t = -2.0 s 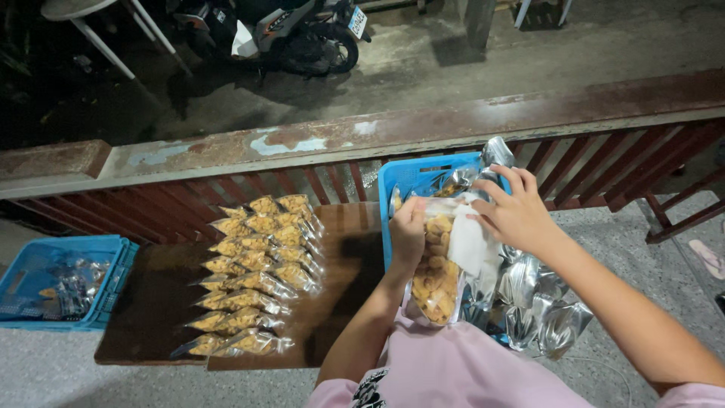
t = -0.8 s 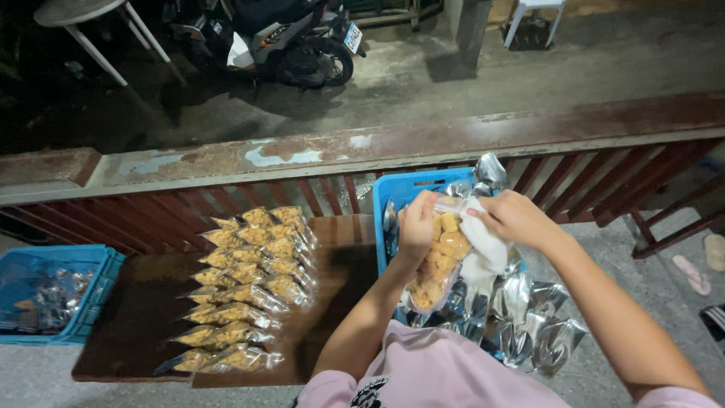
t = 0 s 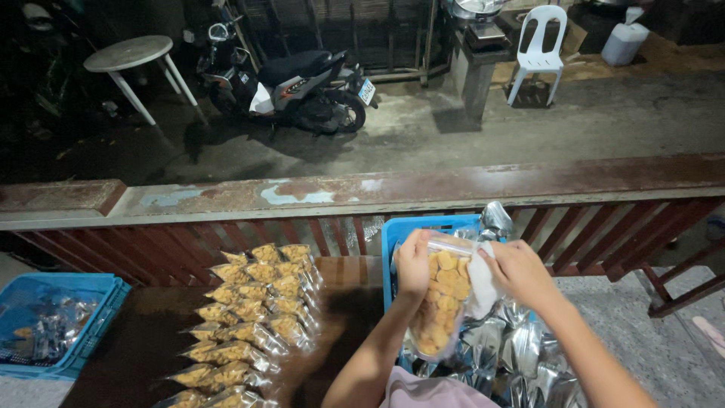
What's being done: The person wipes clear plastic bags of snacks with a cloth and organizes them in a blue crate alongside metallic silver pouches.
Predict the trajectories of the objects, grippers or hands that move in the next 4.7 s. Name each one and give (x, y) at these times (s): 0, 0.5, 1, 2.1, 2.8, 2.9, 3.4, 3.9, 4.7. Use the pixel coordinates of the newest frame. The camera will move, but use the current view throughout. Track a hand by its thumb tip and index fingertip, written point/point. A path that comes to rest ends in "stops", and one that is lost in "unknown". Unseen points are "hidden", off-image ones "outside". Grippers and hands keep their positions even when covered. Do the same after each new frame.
white cloth: (481, 283) (447, 340) (464, 276) (469, 246) (430, 314) (438, 313) (448, 248) (449, 274) (451, 351)
clear bag of round snacks: (442, 295) (455, 283) (437, 303) (443, 229) (446, 213) (452, 217) (428, 225) (435, 210) (469, 255)
left hand: (426, 233)/(433, 236) (417, 227)/(413, 219) (426, 262)/(452, 260) (429, 242)/(446, 244) (409, 190)/(413, 181) (411, 205)/(392, 199) (416, 225)/(453, 226) (416, 213)/(417, 201) (444, 236)/(444, 234)
right hand: (479, 261)/(482, 261) (466, 291)/(464, 283) (444, 312)/(443, 275) (442, 257)/(470, 226) (481, 265)/(472, 261) (478, 270)/(480, 259) (431, 252)/(432, 218) (439, 272)/(451, 258) (495, 244)/(494, 237)

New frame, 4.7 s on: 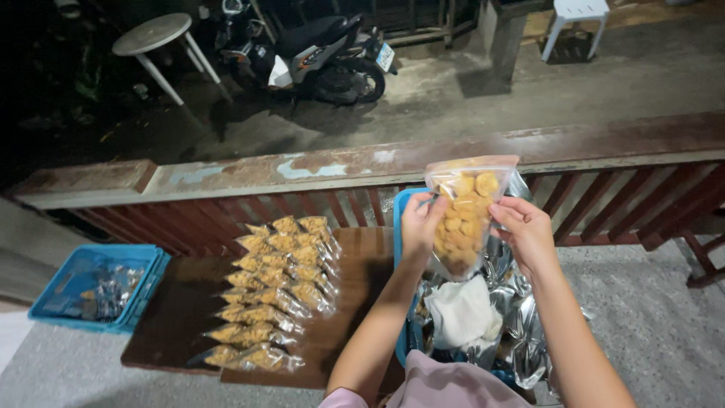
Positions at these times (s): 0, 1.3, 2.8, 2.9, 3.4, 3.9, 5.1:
white cloth: (462, 314) (462, 314) (526, 310) (532, 315) (557, 321) (539, 253) (524, 257)
clear bag of round snacks: (464, 218) (304, 302) (305, 315) stops
clear bag of golden snacks: hidden hidden hidden hidden (489, 236) (492, 257) (500, 288)
left hand: (442, 200)/(443, 199) (297, 300)/(293, 301) (505, 259)/(525, 236) (513, 259)/(518, 233) (476, 217)/(481, 201) (477, 182)/(487, 185) (510, 224)/(512, 222)
right hand: (496, 208)/(496, 201) (323, 294)/(321, 294) (561, 313)/(551, 305) (582, 309)/(563, 298) (626, 290)/(586, 274) (543, 232)/(546, 210) (541, 251)/(537, 218)

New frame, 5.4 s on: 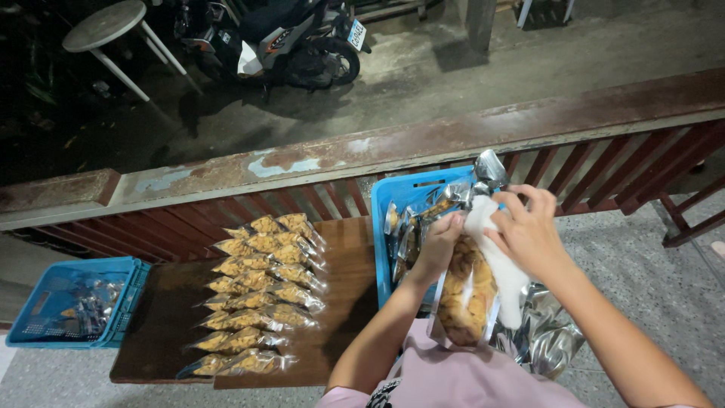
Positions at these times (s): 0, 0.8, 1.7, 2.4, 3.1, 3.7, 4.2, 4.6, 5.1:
white cloth: (498, 255) (513, 256) (522, 254) (493, 240) (513, 250) (514, 216) (528, 222) (461, 232) (452, 235)
clear bag of golden snacks: (464, 286) (470, 283) (476, 286) (480, 290) (483, 293) (473, 257) (479, 256) (467, 273) (422, 207)
left hand: (460, 216)/(477, 216) (467, 215)/(481, 227) (466, 219)/(479, 225) (466, 230)/(468, 226) (472, 222)/(477, 222) (436, 193)/(443, 195) (461, 219)/(457, 213) (432, 228)/(456, 204) (400, 184)/(420, 189)
right hand: (489, 233)/(492, 216) (507, 236)/(500, 214) (530, 243)/(519, 228) (468, 227)/(470, 213) (486, 234)/(481, 220) (514, 217)/(495, 213) (520, 223)/(513, 218) (454, 226)/(456, 193) (438, 250)/(465, 214)

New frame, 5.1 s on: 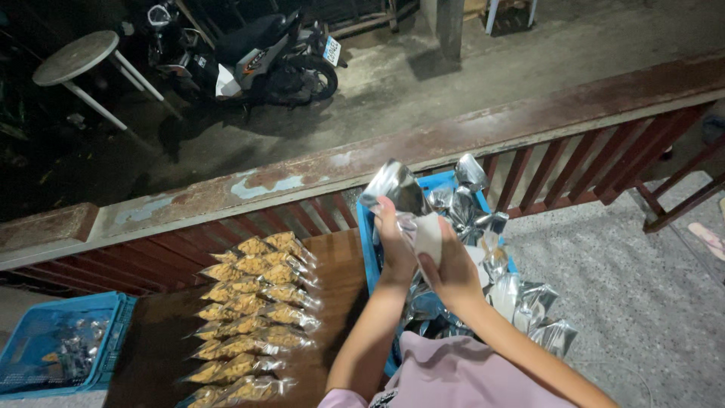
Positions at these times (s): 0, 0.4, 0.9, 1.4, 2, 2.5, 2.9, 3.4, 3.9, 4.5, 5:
white cloth: (433, 240) (438, 247) (442, 265) (439, 301) (452, 261) (430, 260) (433, 272) (454, 293) stops
clear bag of golden snacks: (402, 215) (409, 207) (398, 209) (425, 239) (415, 229) (405, 209) (410, 205) (424, 220) (411, 236) (327, 288) (292, 331)
left hand: (378, 195)/(398, 198) (404, 208)/(430, 200) (357, 196)/(388, 179) (365, 208)/(400, 197) (407, 205)/(422, 191) (388, 209)/(403, 199) (395, 198)/(399, 186) (385, 193)/(407, 174) (384, 215)/(388, 224) (289, 285)/(282, 285) (271, 344)/(268, 341)
right hand: (421, 257)/(444, 219) (420, 223)/(435, 184) (438, 251)/(449, 219) (453, 285)/(467, 252) (421, 205)/(434, 171) (414, 244)/(437, 207) (411, 241)/(445, 198) (467, 294)/(462, 262) (435, 221)/(434, 216) (346, 277)/(338, 271) (292, 332)/(287, 322)

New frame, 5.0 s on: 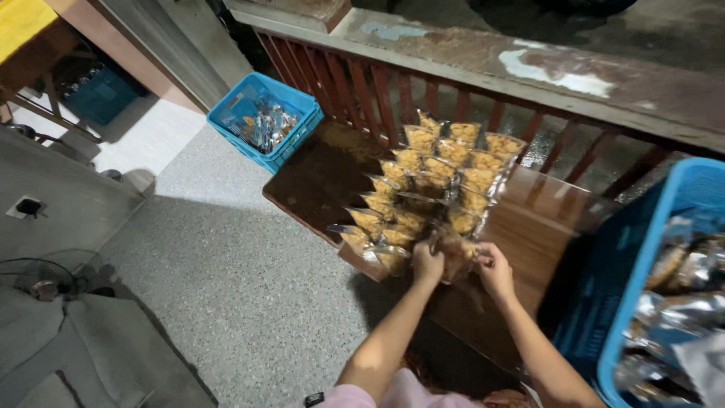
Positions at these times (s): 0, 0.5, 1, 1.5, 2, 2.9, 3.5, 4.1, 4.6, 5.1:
white cloth: (705, 368) (705, 368) (705, 368) outside outside outside outside outside outside outside
clear bag of golden snacks: (453, 252) (439, 247) (554, 307) stops
left hand: (438, 252)/(434, 246) (436, 262)/(429, 244) (542, 276)/(537, 261) outside outside outside outside outside outside outside
right hand: (473, 260)/(474, 247) (456, 263)/(455, 255) outside outside outside outside outside outside outside outside

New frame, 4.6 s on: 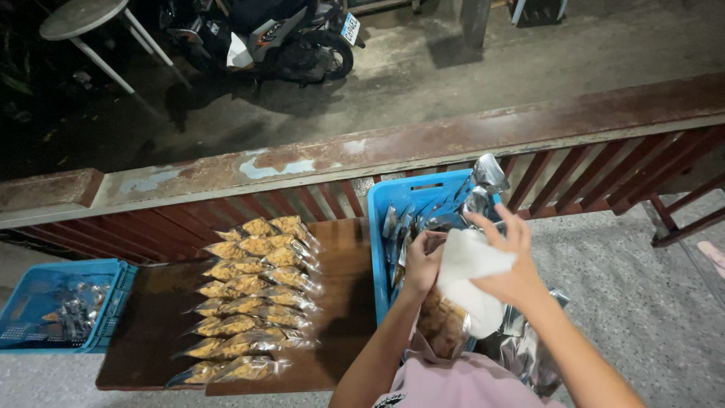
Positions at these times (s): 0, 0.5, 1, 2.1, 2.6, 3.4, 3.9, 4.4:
white cloth: (472, 278) (475, 269) (470, 262) (458, 263) (473, 252) (471, 250) (464, 234) (487, 224)
clear bag of golden snacks: (442, 312) (446, 308) (447, 307) (447, 305) (454, 297) (441, 290) (449, 288) (451, 272)
left hand: (445, 243)/(445, 236) (443, 249)/(447, 234) (443, 244)/(448, 237) (444, 245)/(450, 234) (439, 238)/(446, 233) (447, 228)/(451, 224) (466, 222)/(459, 216) (435, 201)/(446, 203)
right hand: (467, 272)/(464, 240) (458, 251)/(452, 239) (465, 249)/(453, 240) (445, 264)/(460, 243) (486, 253)/(489, 237) (473, 238)/(461, 224) (472, 234)/(469, 215) (494, 230)/(491, 219)

